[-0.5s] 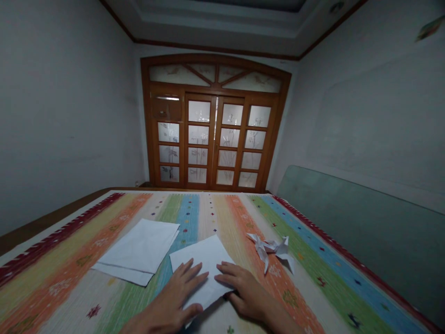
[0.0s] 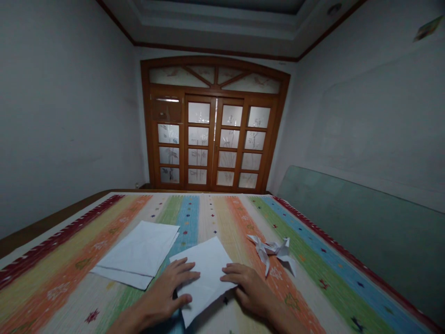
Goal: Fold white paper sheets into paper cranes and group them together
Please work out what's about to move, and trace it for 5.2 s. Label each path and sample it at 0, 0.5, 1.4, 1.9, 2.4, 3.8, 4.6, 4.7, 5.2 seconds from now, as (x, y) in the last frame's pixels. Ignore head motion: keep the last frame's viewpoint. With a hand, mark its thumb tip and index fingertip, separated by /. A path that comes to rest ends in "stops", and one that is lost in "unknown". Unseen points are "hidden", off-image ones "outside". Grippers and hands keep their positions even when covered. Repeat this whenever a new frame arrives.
white paper sheet: (204, 273) (209, 272) (210, 270) (206, 267) (211, 264) (209, 265) (212, 273) (210, 277) (212, 287)
left hand: (192, 303)/(199, 275) (187, 295)/(197, 276) (192, 291)/(196, 298) (192, 294)/(200, 275) (189, 275)/(191, 262) (191, 283)/(198, 277) (189, 270)/(192, 267) (188, 266)/(189, 259) (188, 288)/(194, 268)
right hand: (240, 292)/(220, 281) (246, 286)/(227, 276) (241, 295)/(221, 276) (238, 279)/(227, 280) (237, 269)/(234, 264) (228, 280)/(223, 276) (233, 264)/(234, 251) (233, 264)/(235, 246) (233, 279)/(228, 262)

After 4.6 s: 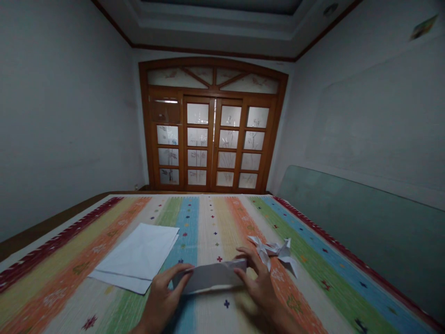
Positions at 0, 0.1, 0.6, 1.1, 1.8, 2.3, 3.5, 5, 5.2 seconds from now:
white paper sheet: (212, 276) (210, 279) (213, 289) (218, 291) (218, 285) (212, 288) (208, 297) (210, 303) (214, 307)
left hand: (189, 272)/(192, 270) (188, 269)/(190, 262) (189, 291)/(194, 270) (185, 308)/(206, 279) (200, 293)/(210, 280) (196, 290)/(204, 274) (203, 286)/(205, 277) (201, 292)/(206, 274) (204, 302)/(210, 279)
right hand: (234, 266)/(235, 252) (233, 265)/(236, 248) (234, 281)/(228, 264) (235, 284)/(228, 261) (229, 273)/(230, 255) (219, 300)/(213, 274) (220, 306)/(214, 272) (217, 295)/(213, 279) (218, 299)/(214, 275)

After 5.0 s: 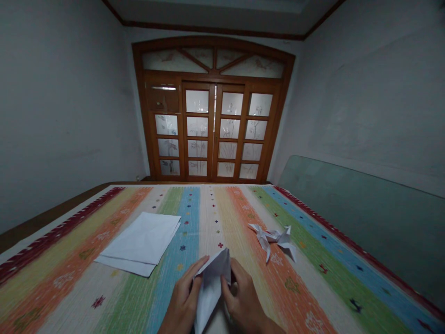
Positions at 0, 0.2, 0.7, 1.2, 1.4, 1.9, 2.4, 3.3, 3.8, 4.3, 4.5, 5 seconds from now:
white paper sheet: (211, 285) (215, 288) (211, 295) (208, 292) (208, 292) (208, 292) (208, 292) (209, 291) (209, 289) (210, 291) (211, 293) (213, 288)
left hand: (202, 275)/(208, 259) (206, 284)/(212, 263) (195, 295)/(211, 266) (192, 286)/(212, 273) (190, 286)/(212, 279) (181, 297)/(206, 285) (192, 302)/(202, 281) (192, 288)/(206, 284) (196, 271)/(202, 275) (197, 273)/(206, 265) (199, 276)/(207, 261) (200, 277)/(205, 259)
right hand: (219, 278)/(214, 263) (219, 281)/(215, 260) (223, 289)/(211, 266) (230, 285)/(214, 279) (229, 287)/(213, 283) (228, 292)/(215, 291) (224, 303)/(216, 290) (220, 309)/(215, 286) (225, 273)/(216, 266) (226, 276)/(218, 265) (225, 275)/(216, 264) (228, 273)/(219, 259)

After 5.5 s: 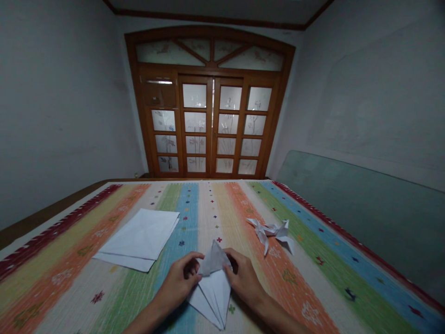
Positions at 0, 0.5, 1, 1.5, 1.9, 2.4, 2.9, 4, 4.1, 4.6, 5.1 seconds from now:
white paper sheet: (213, 284) (212, 284) (208, 285) (207, 287) (210, 290) (210, 288) (211, 289) (209, 297) stops
left hand: (204, 278)/(206, 261) (205, 266)/(204, 270) (203, 263)/(202, 269) (204, 264)/(201, 271) (206, 267)/(203, 275) (206, 267)/(203, 273) (209, 275)/(208, 279) (208, 276)/(208, 278) (207, 276)/(208, 278) (207, 275)/(208, 284) (207, 267)/(211, 278)
right hand: (225, 266)/(217, 257) (226, 253)/(217, 253) (223, 266)/(214, 257) (216, 272)/(213, 264) (214, 275)/(215, 269) (216, 274)/(212, 268) (214, 281)/(214, 273) (214, 280)/(213, 277) (214, 281)/(212, 275) (213, 286)/(208, 271) (213, 288)/(212, 285)

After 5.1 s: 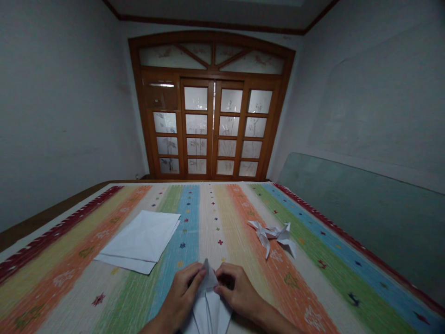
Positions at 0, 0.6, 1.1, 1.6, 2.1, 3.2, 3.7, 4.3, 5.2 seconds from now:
white paper sheet: (209, 301) (208, 306) (211, 307) (213, 299) (213, 301) (217, 298) (211, 289) (210, 281) (214, 280)
left hand: (208, 269)/(212, 281) (212, 277)/(215, 283) (210, 277)/(214, 279) (196, 287)/(212, 292) (205, 299)/(214, 297) (204, 304)/(216, 263) (201, 290)/(203, 280) (197, 285)/(207, 266) (208, 306)/(215, 277)
right hand: (214, 291)/(213, 289) (211, 292)/(214, 297) (219, 289)/(215, 291) (229, 287)/(216, 286) (221, 296)/(216, 287) (224, 262)/(214, 270) (230, 266)/(218, 262) (223, 278)/(214, 277) (232, 285)/(213, 268)

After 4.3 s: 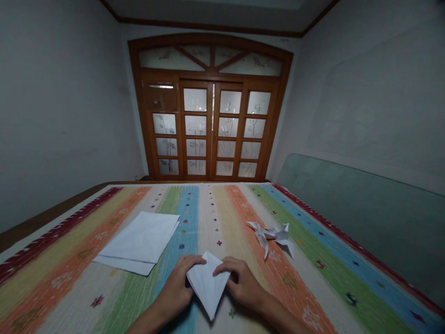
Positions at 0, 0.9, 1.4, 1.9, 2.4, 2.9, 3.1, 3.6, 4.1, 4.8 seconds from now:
left hand: (196, 286)/(207, 267) (207, 307)/(214, 278) (203, 290)/(210, 278) (197, 287)/(210, 279) (201, 277)/(209, 276) (199, 275)/(206, 261) (199, 276)/(207, 263) (201, 270)/(206, 260) (201, 268)/(204, 256) (206, 276)/(207, 259)
right hand: (222, 279)/(213, 278) (231, 285)/(212, 269) (229, 281)/(212, 269) (227, 291)/(211, 272) (221, 283)/(212, 273) (223, 274)/(214, 259) (221, 275)/(212, 263) (221, 274)/(212, 263) (224, 271)/(215, 261) (220, 272)/(213, 263)

